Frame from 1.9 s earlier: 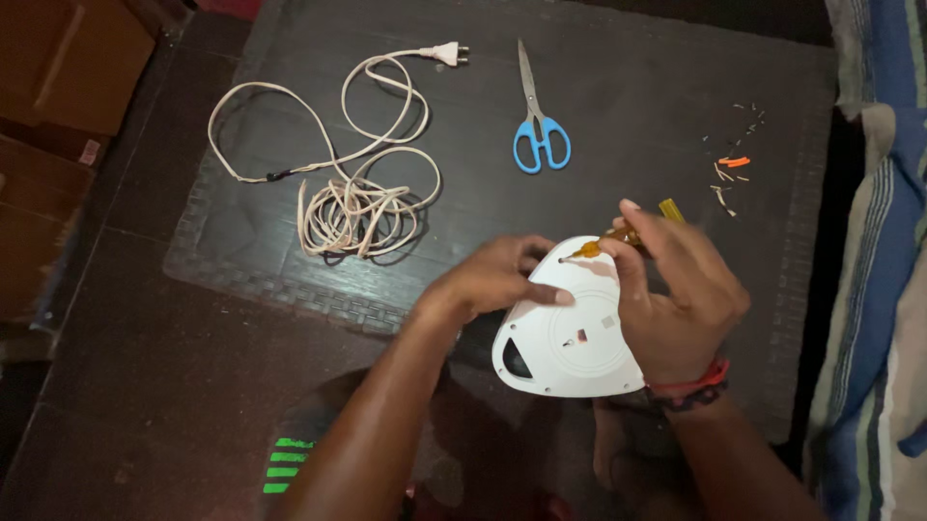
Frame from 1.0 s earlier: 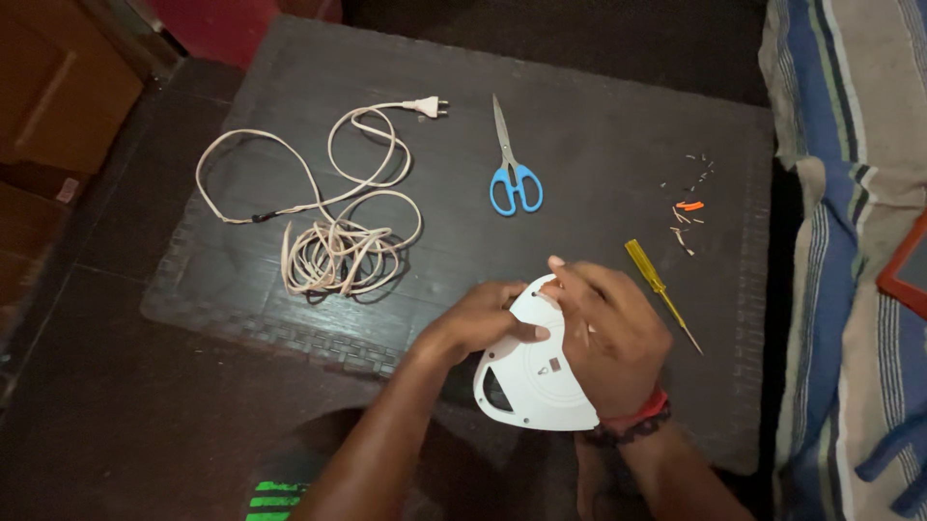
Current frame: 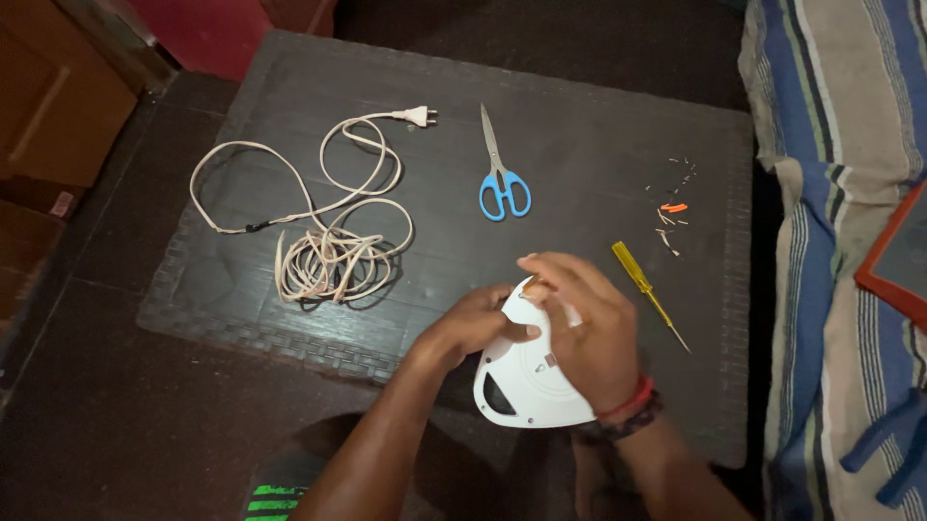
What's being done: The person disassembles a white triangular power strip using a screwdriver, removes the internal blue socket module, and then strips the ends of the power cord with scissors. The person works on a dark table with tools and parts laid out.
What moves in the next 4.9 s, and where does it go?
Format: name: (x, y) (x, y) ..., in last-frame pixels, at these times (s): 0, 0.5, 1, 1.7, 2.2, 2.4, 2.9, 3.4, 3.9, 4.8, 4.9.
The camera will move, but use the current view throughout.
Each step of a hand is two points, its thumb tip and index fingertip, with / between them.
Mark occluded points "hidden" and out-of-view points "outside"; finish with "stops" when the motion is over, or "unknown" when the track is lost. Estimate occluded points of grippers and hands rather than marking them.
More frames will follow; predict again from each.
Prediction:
short amber screwdriver: (533, 288) (538, 289) (535, 287) (543, 282) (538, 283) (535, 284) (550, 272) (541, 285) (544, 284) stops
left hand: (531, 335)/(538, 306) (534, 334)/(541, 305) (534, 331)/(540, 307) (534, 337)/(540, 306) (534, 336)/(540, 310) (534, 333)/(542, 310) (548, 326)/(548, 297) stops
right hand: (542, 290)/(531, 261) (545, 286)/(533, 259) (535, 282)/(526, 258) (555, 272)/(544, 247) (547, 277)/(534, 246) (533, 283)/(527, 258) (570, 268)/(556, 243) (544, 280)/(543, 258) (538, 280)/(536, 262) (565, 273)/(549, 248) (548, 283)/(549, 260)

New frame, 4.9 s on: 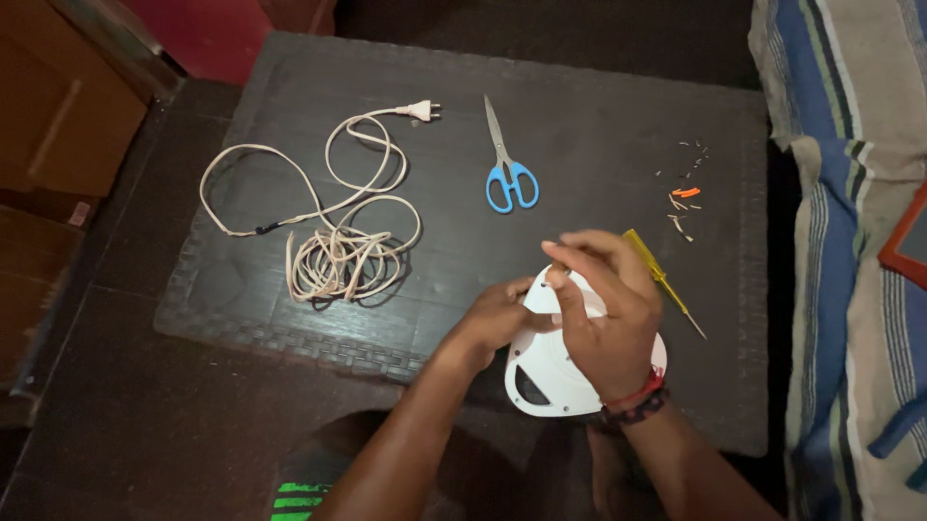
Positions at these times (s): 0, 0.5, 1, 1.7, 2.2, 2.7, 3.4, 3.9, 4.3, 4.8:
white triangular back shell: (558, 353) (557, 353) (560, 350) (557, 352) (557, 352) (558, 352) (572, 329) (558, 331) stops
short amber screwdriver: (556, 272) (558, 273) (559, 274) (556, 271) hidden hidden (597, 271) (542, 288) (531, 293) (528, 296)
left hand: (559, 321)/(561, 296) (558, 321)/(557, 292) (559, 320)/(559, 295) (560, 318)/(561, 291) (557, 322)/(552, 294) (559, 320)/(557, 293) (523, 281)/(499, 271) (519, 340)/(509, 325) (518, 346)/(507, 331) (520, 349)/(507, 331)
right hand: (553, 274)/(554, 250) (552, 273)/(553, 252) (558, 266)/(560, 242) (556, 270)/(556, 246) (547, 269)/(552, 247) (560, 271)/(555, 237) (622, 254)/(615, 228) (557, 267)/(552, 239) (537, 281)/(541, 259) (525, 285)/(533, 260)

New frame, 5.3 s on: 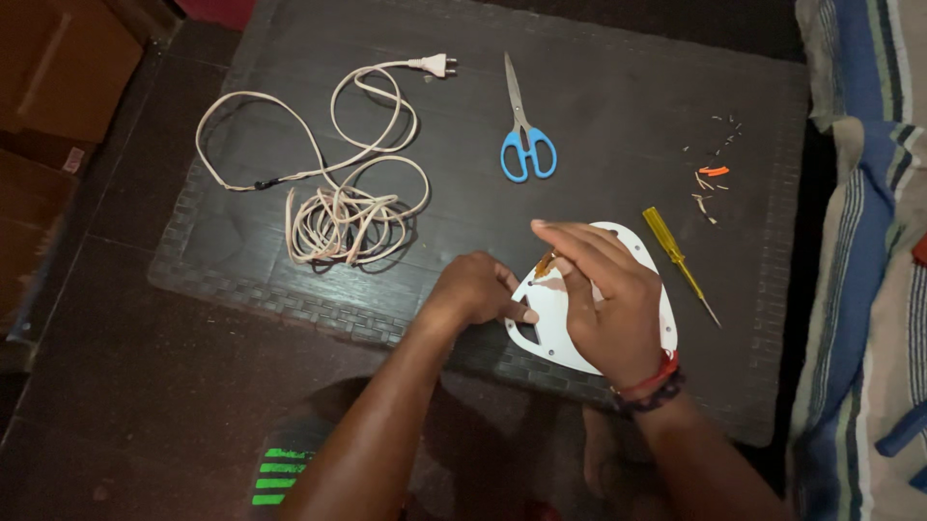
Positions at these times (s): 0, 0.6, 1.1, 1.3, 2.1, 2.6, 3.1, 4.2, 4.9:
white triangular back shell: (571, 307) (576, 307) (579, 304) (575, 302) (562, 220) hidden hidden (570, 226) (516, 251)
white front cover with round hole: hidden hidden hidden hidden hidden (516, 205) (516, 215) (525, 191) (382, 145)
round blue and black socket module: hidden hidden hidden hidden hidden (512, 191) (511, 205) (546, 219) (530, 224)
short amber screwdriver: (545, 263) (545, 267) (546, 267) (551, 260) (729, 247) (650, 276) (670, 273) stops
left hand: (528, 323)/(515, 306) (527, 323)/(515, 305) (523, 311)/(517, 297) (517, 300)/(524, 297) (481, 218)/(504, 218) (513, 276)/(502, 260) (528, 308)/(513, 274) (545, 273)/(526, 225) (316, 183)/(330, 184)
right hand: (563, 258)/(543, 226) (552, 273)/(536, 243) (543, 272)/(539, 246) (564, 256)/(552, 225) (762, 267)/(761, 251) (659, 299)/(658, 288) (545, 291)/(530, 306) (565, 267)/(539, 261) (575, 274)/(559, 277)

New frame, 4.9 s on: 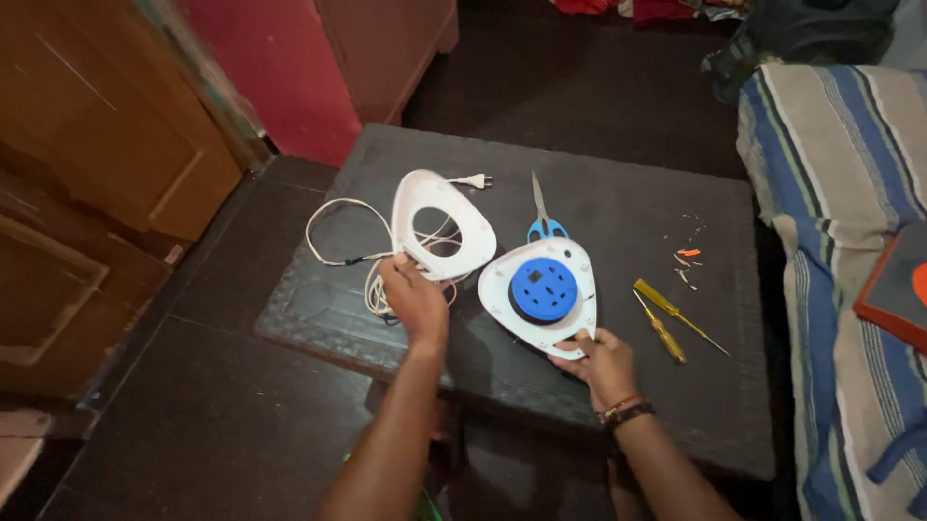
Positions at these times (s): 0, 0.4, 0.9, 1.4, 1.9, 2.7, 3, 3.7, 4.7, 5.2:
white triangular back shell: (533, 310) (528, 319) (553, 323) (534, 316) (512, 279) (455, 307) (460, 311) (469, 323) (454, 325) (451, 327)
white front cover with round hole: (442, 227) (451, 220) (648, 323) (690, 413) (678, 399) (661, 385) stops
round blue and black socket module: (543, 289) (535, 303) (553, 308) (541, 301) (512, 267) (453, 294) (461, 300) (471, 313) (465, 316) (465, 320)
left hand: (399, 249)/(404, 252) (405, 255)/(418, 252) (520, 295)/(517, 298) (486, 298)/(488, 296) (456, 279)/(472, 273) (393, 294)/(405, 285) (397, 299)/(407, 288) (407, 313)/(413, 308) (520, 322)/(513, 296) (516, 314)/(515, 289)
right hand: (580, 328)/(568, 333) (588, 324)/(600, 333) (676, 346)/(668, 341) (725, 402)/(734, 428) (741, 373)/(744, 387) (506, 348)/(530, 300) (522, 313)/(555, 273) (568, 306)/(571, 281) (541, 333)/(568, 303) (558, 282)/(558, 261)

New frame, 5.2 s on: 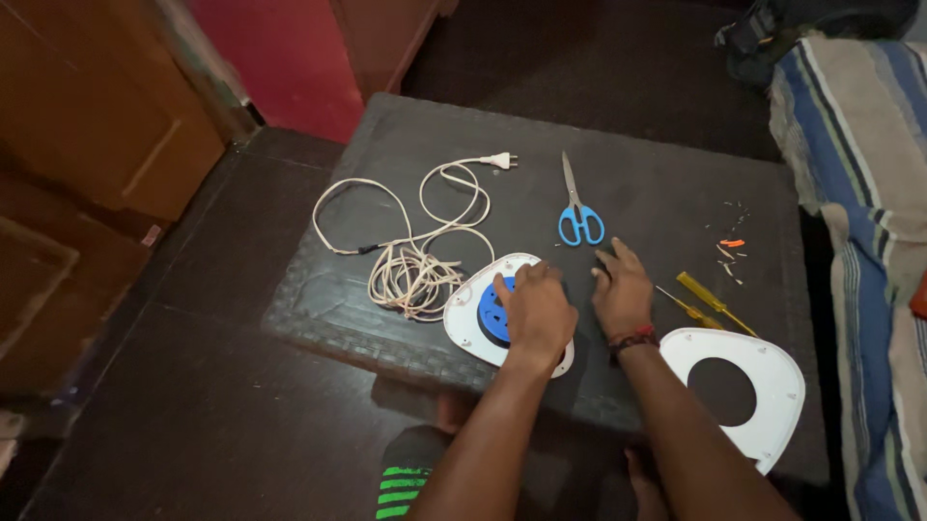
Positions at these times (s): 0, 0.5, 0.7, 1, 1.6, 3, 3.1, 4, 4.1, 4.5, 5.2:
white triangular back shell: (482, 316) (483, 313) (481, 312) (485, 315) (478, 313) (591, 344) (611, 351) (580, 321) (565, 290) (520, 212) (559, 204)
round blue and black socket module: (497, 308) (494, 306) (494, 305) (493, 306) (512, 295) (588, 335) (606, 339) (664, 300) (680, 299) (657, 286) (637, 284)
bunch of small screws: (604, 255) (607, 258) (594, 255) (620, 247) (677, 230) stops
left hand: (559, 305)/(557, 277) (553, 298)/(548, 278) (556, 290)/(549, 278) (552, 289)/(535, 263) (540, 293)/(520, 265) (574, 307)/(528, 287) (577, 299)/(543, 285) (534, 284)/(520, 276) (509, 269)/(500, 258) (486, 241)/(451, 226) (622, 292)/(595, 250)
right hand: (597, 268)/(599, 245) (577, 279)/(558, 257) (609, 276)/(587, 257) (648, 264)/(624, 245) (583, 310)/(594, 262) (715, 397)/(716, 365) (701, 374)/(706, 339) (711, 287)/(647, 279) (724, 281)/(656, 277) (713, 268)/(647, 270) (678, 280)/(641, 287)

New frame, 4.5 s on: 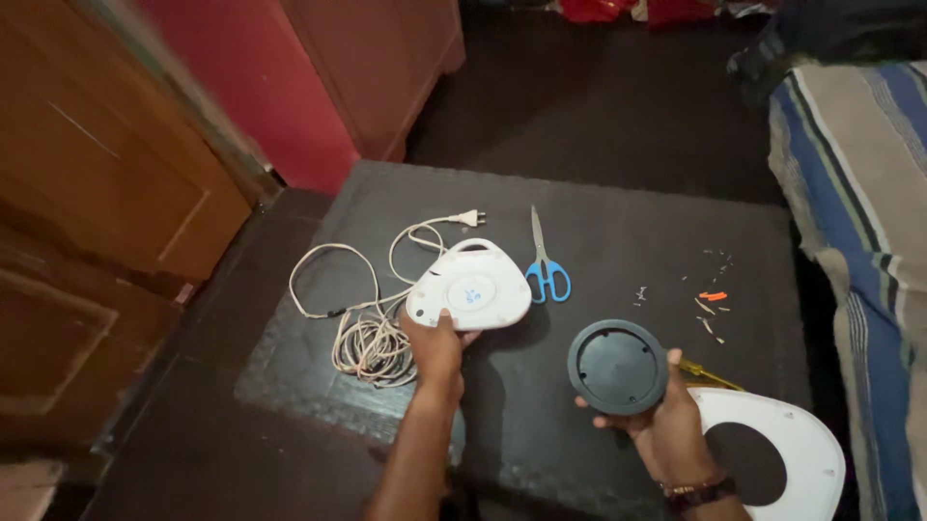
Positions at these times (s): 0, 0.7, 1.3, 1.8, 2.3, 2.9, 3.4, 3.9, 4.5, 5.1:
round blue and black socket module: (618, 368) (598, 365) (578, 365) (557, 352) (584, 386) (583, 413) (584, 411) (569, 393) stops
long yellow screwdriver: (704, 373) (704, 373) (668, 381) (638, 380) (711, 358) (676, 362) (668, 366) (643, 367) (621, 376) (608, 385)
left hand: (447, 316)/(415, 300) (579, 375)/(553, 326) (572, 362)/(562, 356) (544, 353)/(542, 343) (560, 390)/(543, 362) (556, 413)/(576, 393) (559, 410)/(559, 379) (548, 375)/(538, 331) (584, 452)/(542, 340) (584, 447)/(555, 342)
right hand: (676, 349)/(610, 347) (638, 362)/(605, 367) (646, 390)/(655, 368) (626, 387)/(627, 368) (751, 345)/(755, 333) (705, 345)/(731, 313) (682, 350)/(708, 311) (650, 364)/(671, 325) (629, 373)/(642, 340) (620, 384)/(627, 352)

